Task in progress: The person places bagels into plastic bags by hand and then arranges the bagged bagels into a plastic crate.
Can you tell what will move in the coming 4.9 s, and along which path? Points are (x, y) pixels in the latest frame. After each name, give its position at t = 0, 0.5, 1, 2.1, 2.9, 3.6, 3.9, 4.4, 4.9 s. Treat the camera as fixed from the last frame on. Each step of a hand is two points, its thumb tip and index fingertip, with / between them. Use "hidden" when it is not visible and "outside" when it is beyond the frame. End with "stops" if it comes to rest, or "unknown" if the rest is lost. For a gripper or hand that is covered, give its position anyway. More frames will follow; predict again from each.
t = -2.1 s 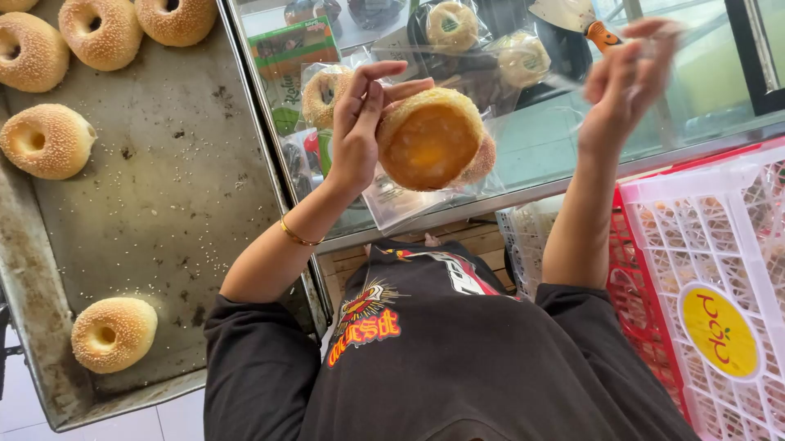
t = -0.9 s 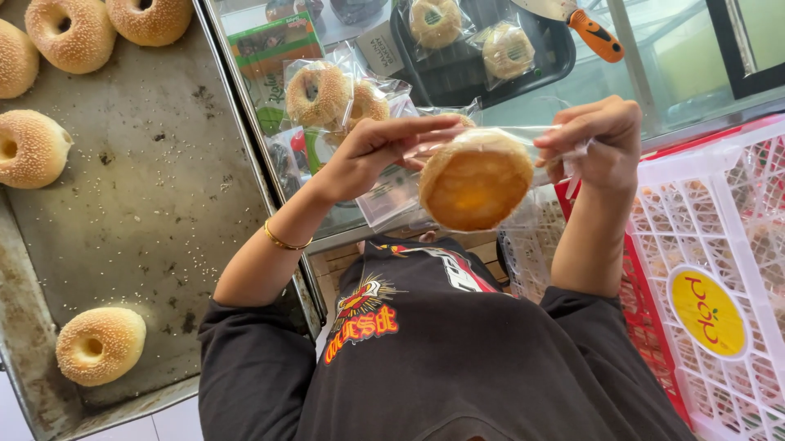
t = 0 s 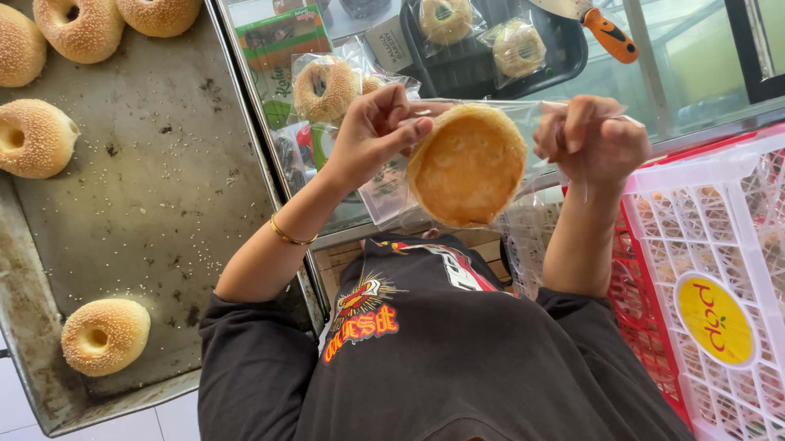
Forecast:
bagged sesame bagel: (467, 165) (462, 163) (452, 174) (472, 78) (472, 78) (463, 98) (455, 116) (445, 142) (430, 179)
bagged sesame bagel: (461, 126) (461, 126) (461, 126) (461, 126) (461, 126) (437, 140) (438, 144) (431, 150) (420, 184)
left hand: (426, 119)/(389, 124) (431, 124)/(392, 128) (435, 144)/(408, 146) (409, 105)/(409, 80) (421, 134)/(425, 106) (419, 138)/(424, 147) (414, 130)/(418, 147) (428, 147)/(412, 150) (408, 186)/(405, 161)
right hand: (601, 125)/(578, 147) (564, 119)/(528, 109) (515, 157)/(506, 121) (603, 181)/(553, 198) (491, 184)/(492, 182) (474, 115)/(469, 84) (465, 122)/(485, 85) (460, 154)/(468, 119) (442, 193)/(461, 152)

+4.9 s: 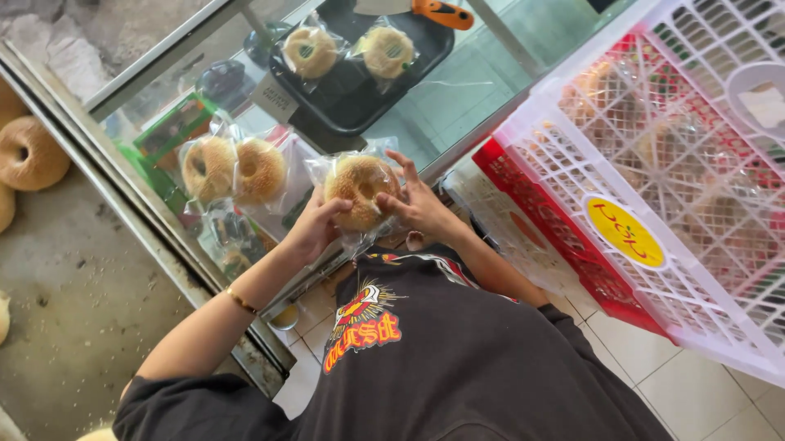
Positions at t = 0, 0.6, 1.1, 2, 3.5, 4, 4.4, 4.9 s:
bagged sesame bagel: (361, 191) (382, 188) (597, 161) (649, 115) (697, 94) stops
bagged sesame bagel: (351, 200) (360, 173) (566, 136) (611, 128) (687, 70) stops
bagged sesame bagel: (208, 168) (208, 168) (208, 168) (208, 168) hidden hidden (237, 148) (292, 128)
left hand: (347, 203)/(342, 178) (357, 214)/(353, 141) (518, 177)/(531, 76) (635, 134)/(625, 39) (553, 94)/outside (331, 134)/(312, 88) (272, 142)/(204, 117) (282, 109)/(263, 97)
right hand: (379, 198)/(386, 153) (470, 274)/(454, 212) outside/(717, 358) (669, 111)/(626, 119) (676, 135)/(746, 58) (654, 219)/(639, 160) (589, 257)/(554, 221) (363, 178)/(361, 145)

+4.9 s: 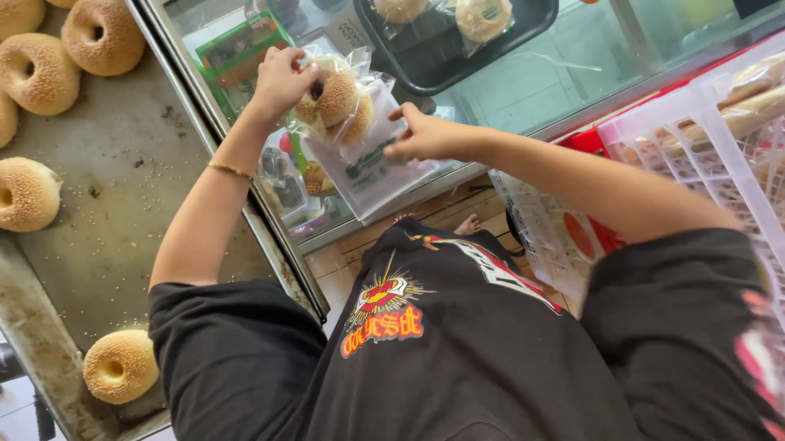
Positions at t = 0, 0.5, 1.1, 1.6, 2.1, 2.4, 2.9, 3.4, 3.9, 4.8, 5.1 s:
bagged sesame bagel: (751, 115) (751, 115) (751, 115) hidden hidden hidden (629, 124) (643, 128) (642, 123) (654, 135) (654, 135)
bagged sesame bagel: (751, 83) (751, 83) (751, 83) hidden hidden hidden (610, 100) (631, 97) (633, 90) (635, 109) (635, 109)
bagged sesame bagel: (325, 92) (355, 90) (390, 40) (493, 63) (680, 173) (777, 187) (702, 162) (684, 167) (662, 159) (643, 163) (651, 179)
bagged sesame bagel: (350, 118) (355, 107) (411, 47) hidden outside outside (738, 174) (731, 158) (708, 146) (698, 151) (698, 151)
left hand: (318, 72)/(301, 56) (360, 85)/(318, 71) (377, 42)/(355, 4) (468, 69)/(474, 30) (649, 153)/(682, 127) (722, 61)/(738, 107) (595, 123)/(592, 99) (607, 129)/(590, 120) (606, 153)/(597, 141) (556, 118)/(547, 124) (556, 119)/(550, 134)
right hand: (388, 154)/(391, 121) (370, 100)/(375, 102) (413, 70)/(432, 9) (563, 119)/(553, 36) (704, 221)/(702, 213) (767, 210)/(758, 224) (671, 177)/(762, 112) (664, 155)/(726, 118) (661, 156)/(692, 122) (636, 172)/(679, 143) (645, 187)/(684, 156)

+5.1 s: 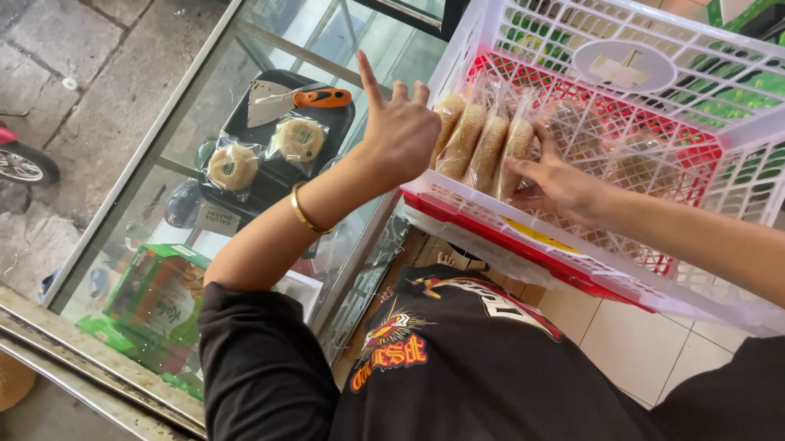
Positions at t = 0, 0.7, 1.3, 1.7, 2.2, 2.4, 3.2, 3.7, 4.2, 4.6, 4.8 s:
bagged sesame bagel: (515, 153) (508, 135) hidden hidden hidden hidden hidden hidden hidden hidden hidden
clear plastic bag: hidden hidden hidden hidden (282, 208) (276, 205) (300, 158) (229, 230) (180, 355) (153, 426) (122, 403)
left hand: (406, 139)/(409, 152) (349, 141)/(327, 135) (191, 281)/(180, 270) (236, 344)/(231, 326) (262, 323)/(254, 309) (262, 319)/(250, 305) (257, 315)/(244, 304) (211, 321)/(142, 278) (136, 355)/(145, 343) (121, 402)/(100, 376) (129, 421)/(112, 389)
right hand: (510, 163)/(535, 123) (455, 163)/(463, 101) (269, 145)/(268, 122) (303, 150)/(303, 144) (293, 175)/(291, 154) (288, 180)/(286, 149) (326, 115)/(314, 113) (265, 177)/(249, 179) (167, 344)/(116, 293) (119, 358)/(166, 367) (106, 357)/(114, 362)

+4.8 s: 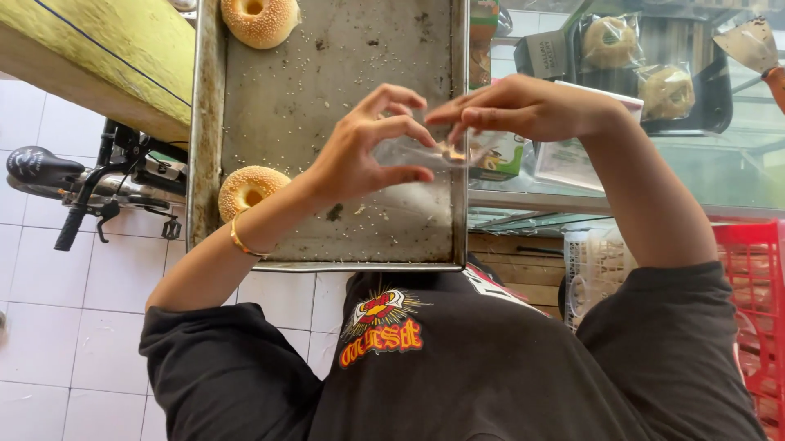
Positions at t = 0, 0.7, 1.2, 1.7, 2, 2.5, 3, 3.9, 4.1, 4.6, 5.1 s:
clear plastic bag: (423, 159) (380, 97) (365, 54) (360, 68) (362, 80) (368, 92) (373, 126) (449, 136) (502, 127) (561, 178) (642, 140)
sesame bagel: (253, 196) (253, 196) (253, 196) (253, 196) (282, 219) (286, 227) (325, 104) (456, 122) (530, 117) (584, 173) (658, 144)
left hand: (428, 177)/(426, 143) (332, 93)/(345, 53) (325, 93)/(335, 56) (305, 80)/(304, 24) (310, 79)/(309, 32) (317, 91)/(325, 44) (347, 105)/(356, 74) (427, 112)/(463, 82) (492, 110)/(543, 106) (605, 167)/(615, 164) (645, 86)/(667, 47)
right hand: (469, 120)/(439, 127) (381, 129)/(352, 91) (348, 96)/(352, 68) (317, 213)/(314, 178) (301, 217)/(301, 184) (330, 240)/(287, 205) (389, 137)/(362, 96) (483, 132)/(488, 93) (590, 121)/(612, 67) (567, 193)/(573, 170) (691, 149)/(672, 119)

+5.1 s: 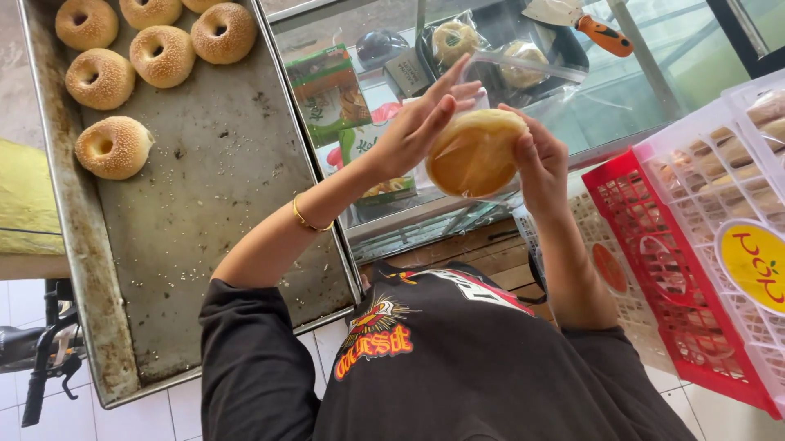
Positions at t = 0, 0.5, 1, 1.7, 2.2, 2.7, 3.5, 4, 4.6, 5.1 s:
clear plastic bag: (481, 141) (477, 145) (459, 148) (448, 154) (449, 155) (451, 151) (461, 161) (493, 183) stops
sesame bagel: (475, 153) (473, 154) (457, 154) (448, 166) (448, 167) (451, 152) (459, 159) (493, 186) stops
left hand: (448, 103)/(462, 56) (439, 104)/(460, 75) (442, 94)/(455, 91) (458, 112)/(465, 88) (462, 116)/(471, 93) (437, 95)/(447, 103) (427, 105)/(451, 92) (450, 144)/(478, 130) (426, 168)/(466, 169) (444, 153)/(436, 165)
right hand: (523, 134)/(503, 109) (534, 136)/(505, 110) (505, 120)/(525, 91) (480, 90)/(481, 92) (495, 78)/(498, 86) (631, 62)/(616, 68) (516, 125)/(503, 106) (552, 148)/(541, 130) (571, 166)/(561, 172) (560, 147)/(575, 178)

